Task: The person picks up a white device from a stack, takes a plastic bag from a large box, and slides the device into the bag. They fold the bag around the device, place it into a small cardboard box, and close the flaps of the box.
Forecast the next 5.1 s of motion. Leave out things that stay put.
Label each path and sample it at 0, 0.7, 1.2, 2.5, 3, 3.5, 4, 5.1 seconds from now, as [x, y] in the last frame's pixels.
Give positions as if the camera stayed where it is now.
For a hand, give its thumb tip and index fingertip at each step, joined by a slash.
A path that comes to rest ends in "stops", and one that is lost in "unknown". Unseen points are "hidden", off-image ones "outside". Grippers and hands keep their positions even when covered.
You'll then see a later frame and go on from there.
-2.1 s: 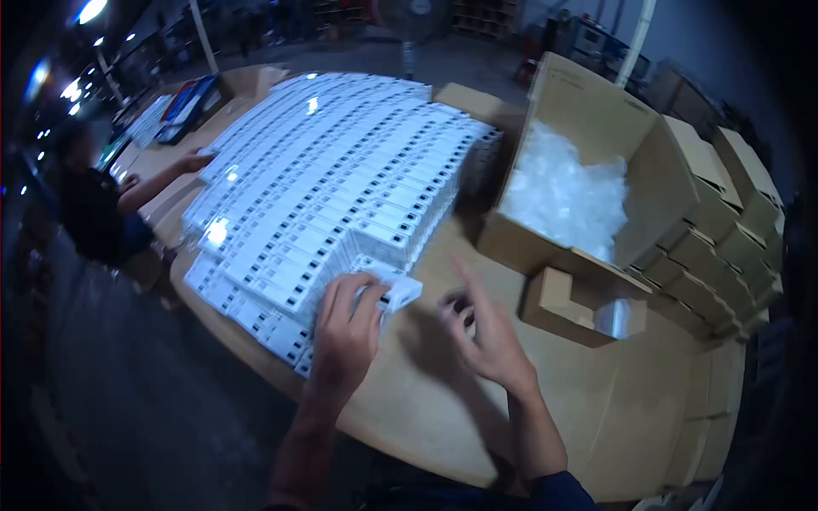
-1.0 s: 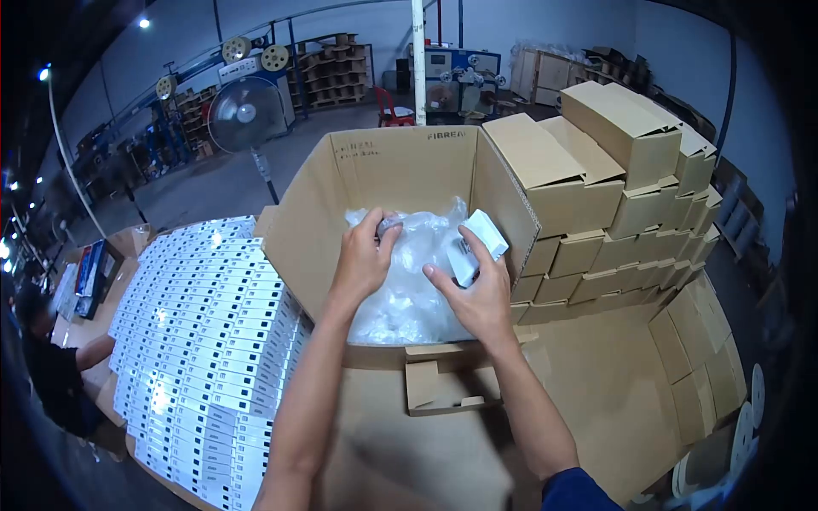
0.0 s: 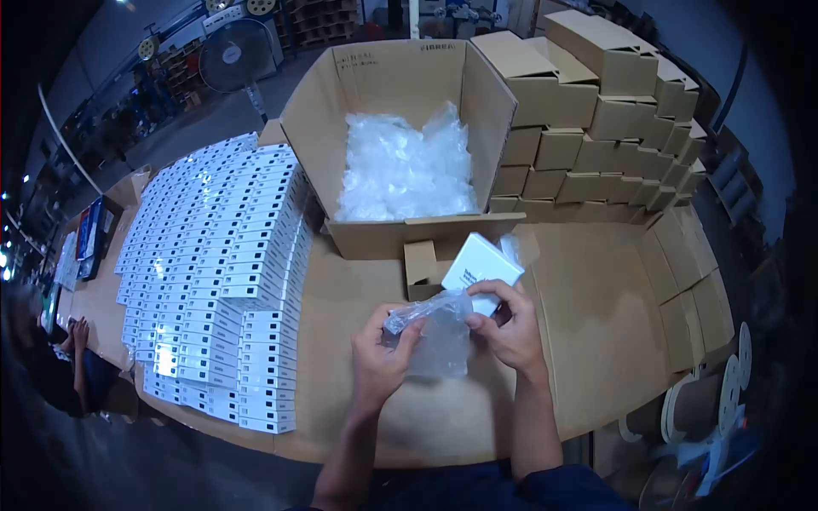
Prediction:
white boxed device: [482, 271] [486, 341] [492, 351] [499, 331] [455, 353] [456, 343] [437, 352] [446, 371]
clear plastic bag: [432, 332] [463, 352] [468, 361] [461, 381] [450, 386] [450, 377] [440, 376] [440, 366]
left hand: [419, 319]/[414, 313] [444, 347]/[440, 337] [446, 346]/[442, 338] [459, 400]/[451, 367] [453, 393]/[443, 364] [451, 384]/[437, 353] [406, 359]/[420, 347] [417, 357]/[427, 350]
right hand: [455, 319]/[465, 302] [463, 367]/[472, 359] [473, 373]/[474, 368] [514, 341]/[512, 342] [473, 374]/[469, 357] [485, 334]/[462, 327] [469, 365]/[478, 334] [474, 363]/[476, 343]

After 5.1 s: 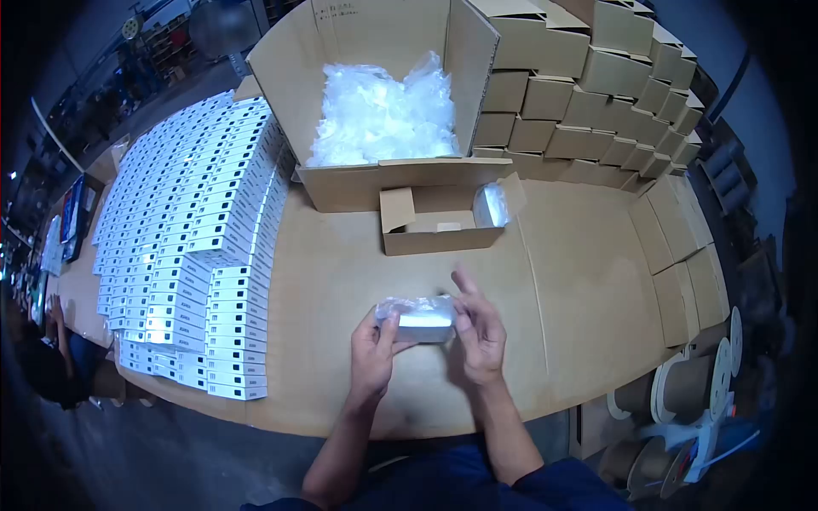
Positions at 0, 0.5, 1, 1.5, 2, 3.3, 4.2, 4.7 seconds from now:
white boxed device: [421, 322] [420, 327] [421, 322] [452, 239] [482, 197] [473, 210] stops
clear plastic bag: [414, 316] [411, 321] [415, 322] [445, 232] [479, 189] [474, 206] stops
white boxed device: [238, 273] [238, 273] [238, 273] [238, 273] [238, 273] [233, 288] [263, 270] [417, 112]
left hand: [392, 312]/[403, 304] [386, 312]/[396, 295] [407, 333]/[410, 315] [392, 286]/[382, 233] [390, 276]/[395, 231] [232, 296]/[190, 260] [247, 305]/[237, 280] [348, 107]/[353, 94]
right hand: [455, 317]/[457, 294] [428, 340]/[428, 317] [437, 334]/[438, 309] [476, 262]/[484, 257] [492, 217]/[497, 211] [284, 275]/[257, 245] [274, 268]/[273, 236] [399, 124]/[386, 117]

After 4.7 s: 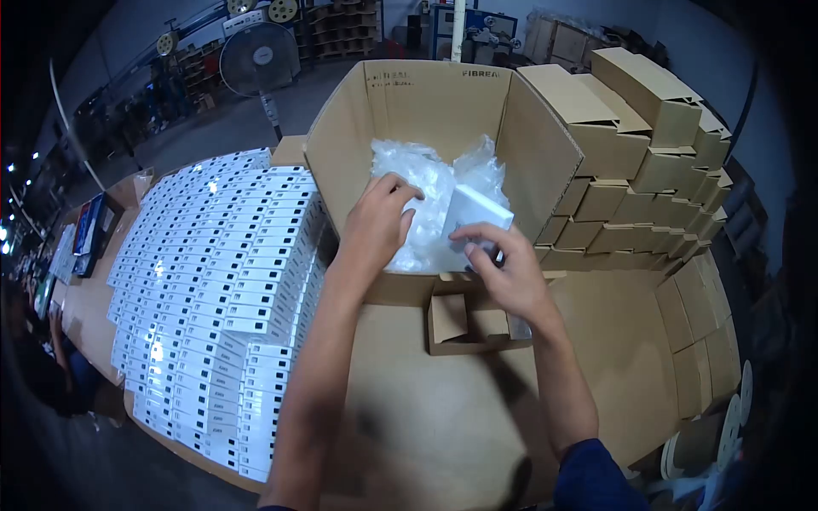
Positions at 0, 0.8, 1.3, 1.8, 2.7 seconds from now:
white boxed device: [478, 217] [468, 162] [504, 247] [515, 399] [527, 415]
clear plastic bag: [419, 204] [431, 162] [462, 279] [470, 415] [473, 438]
left hand: [411, 212]/[417, 198] [408, 122]/[400, 123] [442, 214]/[441, 213] [448, 416]/[444, 409] [476, 458]/[469, 439]
right hand: [471, 248]/[458, 236] [456, 186]/[459, 172] [489, 286]/[492, 280] [487, 434]/[492, 429] [509, 451]/[513, 438]

